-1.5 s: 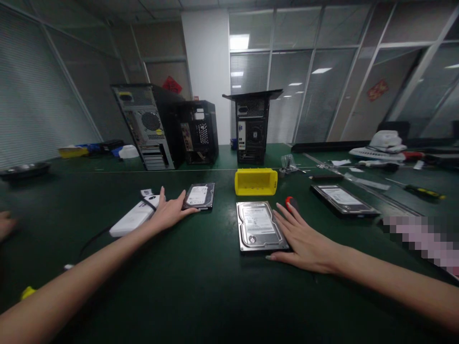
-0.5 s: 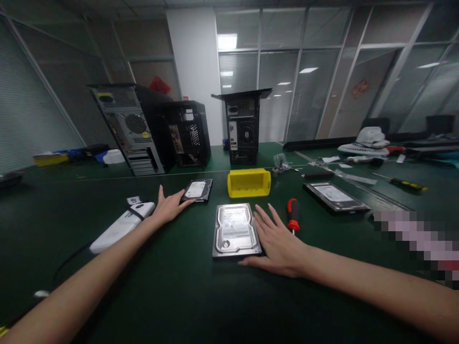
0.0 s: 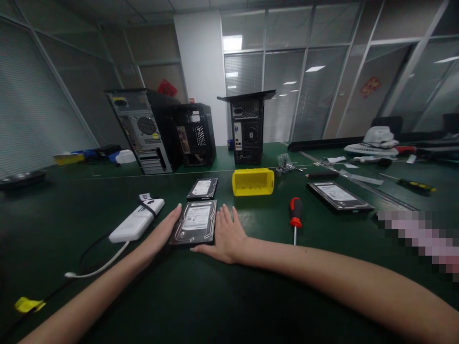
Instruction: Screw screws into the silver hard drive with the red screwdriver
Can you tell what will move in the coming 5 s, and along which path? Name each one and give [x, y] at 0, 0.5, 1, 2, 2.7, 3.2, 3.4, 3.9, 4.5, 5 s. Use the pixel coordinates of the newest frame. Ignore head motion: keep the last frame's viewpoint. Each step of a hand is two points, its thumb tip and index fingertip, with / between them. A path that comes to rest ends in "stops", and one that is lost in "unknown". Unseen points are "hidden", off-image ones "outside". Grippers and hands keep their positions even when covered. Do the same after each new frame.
silver hard drive: [216, 222] [193, 218] [193, 214] [190, 216] stops
silver hard drive: [339, 196] [339, 196] [339, 196] [337, 195] [335, 196] [308, 205] [307, 207] [286, 225] [275, 253] [277, 255]
red and black screwdriver: [296, 220] [296, 220] [296, 220] [296, 220] [296, 220] [292, 222] [282, 221] [254, 224] [234, 235] [225, 244]

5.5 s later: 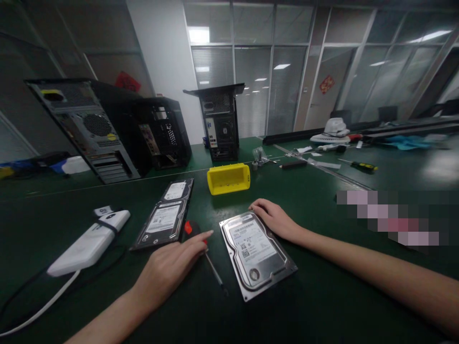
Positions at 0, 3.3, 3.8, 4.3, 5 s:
red and black screwdriver: [202, 245] [261, 161] [259, 166] [261, 166] [256, 164]
right hand: [237, 208]/[234, 213] [234, 140]/[244, 154] [243, 138]/[241, 148] [250, 130]/[241, 142] [223, 134]/[226, 140]

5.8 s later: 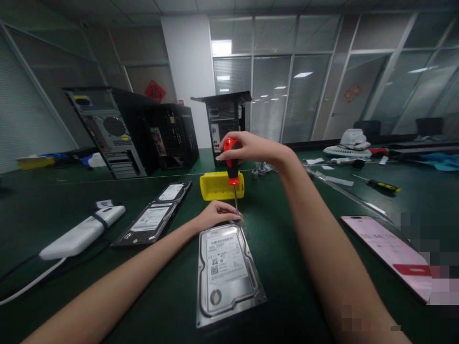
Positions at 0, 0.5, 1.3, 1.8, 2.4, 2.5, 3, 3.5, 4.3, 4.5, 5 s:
red and black screwdriver: [234, 179] [240, 181] [249, 166] [271, 159] [271, 171] [271, 172] [279, 190] [284, 192] [283, 192] [283, 191] [279, 195]
small metal screw: [239, 219] [240, 220] [235, 209] hidden hidden hidden hidden hidden hidden hidden hidden
left hand: [223, 220]/[225, 220] [224, 216]/[227, 218] [221, 210]/[223, 213] [203, 194]/[204, 194] [205, 194]/[206, 191] [202, 193]/[202, 189] [191, 194]/[187, 193] [197, 193]/[193, 196] [196, 201]/[189, 197] [207, 203]/[206, 202] [224, 196]/[222, 196]
right hand: [204, 162]/[206, 154] [210, 161]/[214, 152] [230, 141]/[228, 137] [249, 134]/[255, 131] [245, 150]/[249, 145] [247, 150]/[250, 145] [246, 169]/[246, 168] [249, 174]/[250, 175] [249, 169]/[249, 171] [249, 166]/[248, 168] [245, 169]/[241, 170]

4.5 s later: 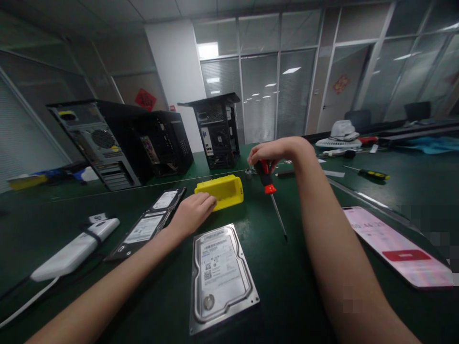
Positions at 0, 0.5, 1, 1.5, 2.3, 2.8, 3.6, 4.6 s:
red and black screwdriver: [270, 189] [265, 193] [273, 188] [245, 177] [188, 188] [184, 189] [179, 195] [178, 195]
small metal screw: hidden hidden hidden [200, 233] [191, 232] stops
left hand: [198, 207]/[197, 206] [216, 198]/[215, 198] [213, 202]/[213, 203] [182, 234]/[182, 233] [173, 239]/[175, 226] [175, 239]/[175, 227] [175, 239]/[175, 226] [171, 236]/[176, 229]
right hand: [235, 167]/[235, 169] [230, 171]/[227, 172] [242, 164]/[240, 166] [221, 151]/[217, 149] [162, 162]/[163, 157] [156, 162]/[157, 156] [146, 172]/[146, 163] [146, 171]/[146, 163]

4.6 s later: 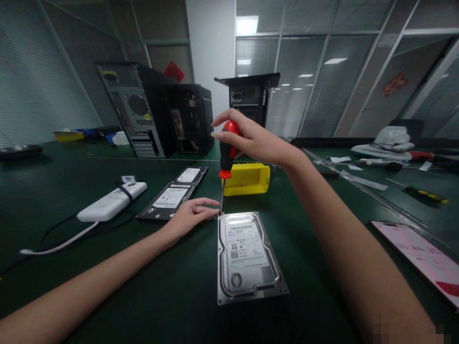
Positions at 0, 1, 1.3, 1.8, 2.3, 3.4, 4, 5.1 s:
red and black screwdriver: [225, 172] [226, 173] [228, 171] [235, 165] [234, 168] [237, 168] stops
small metal screw: [219, 213] [220, 213] [211, 222] [216, 218] [220, 214] [224, 216] [222, 215] [220, 218]
left hand: [202, 212]/[204, 207] [203, 213]/[205, 210] [201, 213]/[205, 210] [192, 225]/[199, 224] [202, 214]/[203, 210] [207, 217]/[210, 217] [204, 217]/[207, 217] [202, 220]/[206, 219]
right hand: [201, 138]/[198, 131] [201, 138]/[198, 130] [204, 136]/[200, 128] [215, 129]/[210, 123] [213, 132]/[209, 125] [216, 133]/[212, 126] [216, 132]/[212, 128] [212, 135]/[208, 129]

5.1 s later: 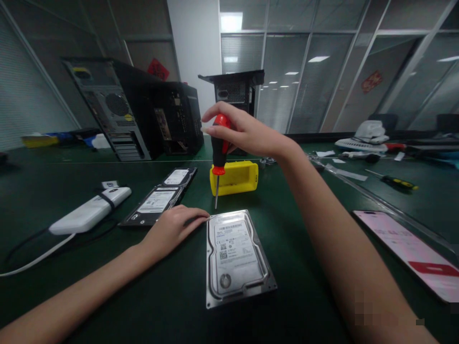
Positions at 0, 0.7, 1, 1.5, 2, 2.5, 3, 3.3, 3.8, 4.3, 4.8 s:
silver hard drive: [236, 254] [236, 254] [236, 254] [236, 254] [236, 254] [236, 254] [236, 254] [236, 254] [236, 254] [236, 254] [241, 235]
red and black screwdriver: [219, 169] [212, 169] [211, 171] [209, 173] [209, 173] [207, 174] [197, 170] [199, 169] [203, 173] [206, 173] [212, 166]
left hand: [189, 222]/[194, 220] [191, 217]/[196, 216] [192, 217]/[195, 217] [192, 217]/[196, 220] [192, 217]/[195, 220] [195, 219]/[197, 219] [193, 217]/[195, 220] [194, 218]/[195, 218] [198, 279]/[188, 197] [203, 322]/[187, 204] [214, 280]/[192, 199]
right hand: [191, 133]/[187, 127] [185, 134]/[182, 127] [183, 137]/[180, 129] [181, 140]/[177, 132] [181, 140]/[177, 132] [174, 141]/[173, 133] [167, 144]/[158, 136] [168, 144]/[163, 133] [168, 148]/[177, 136] [175, 147]/[181, 134] [182, 144]/[187, 134]

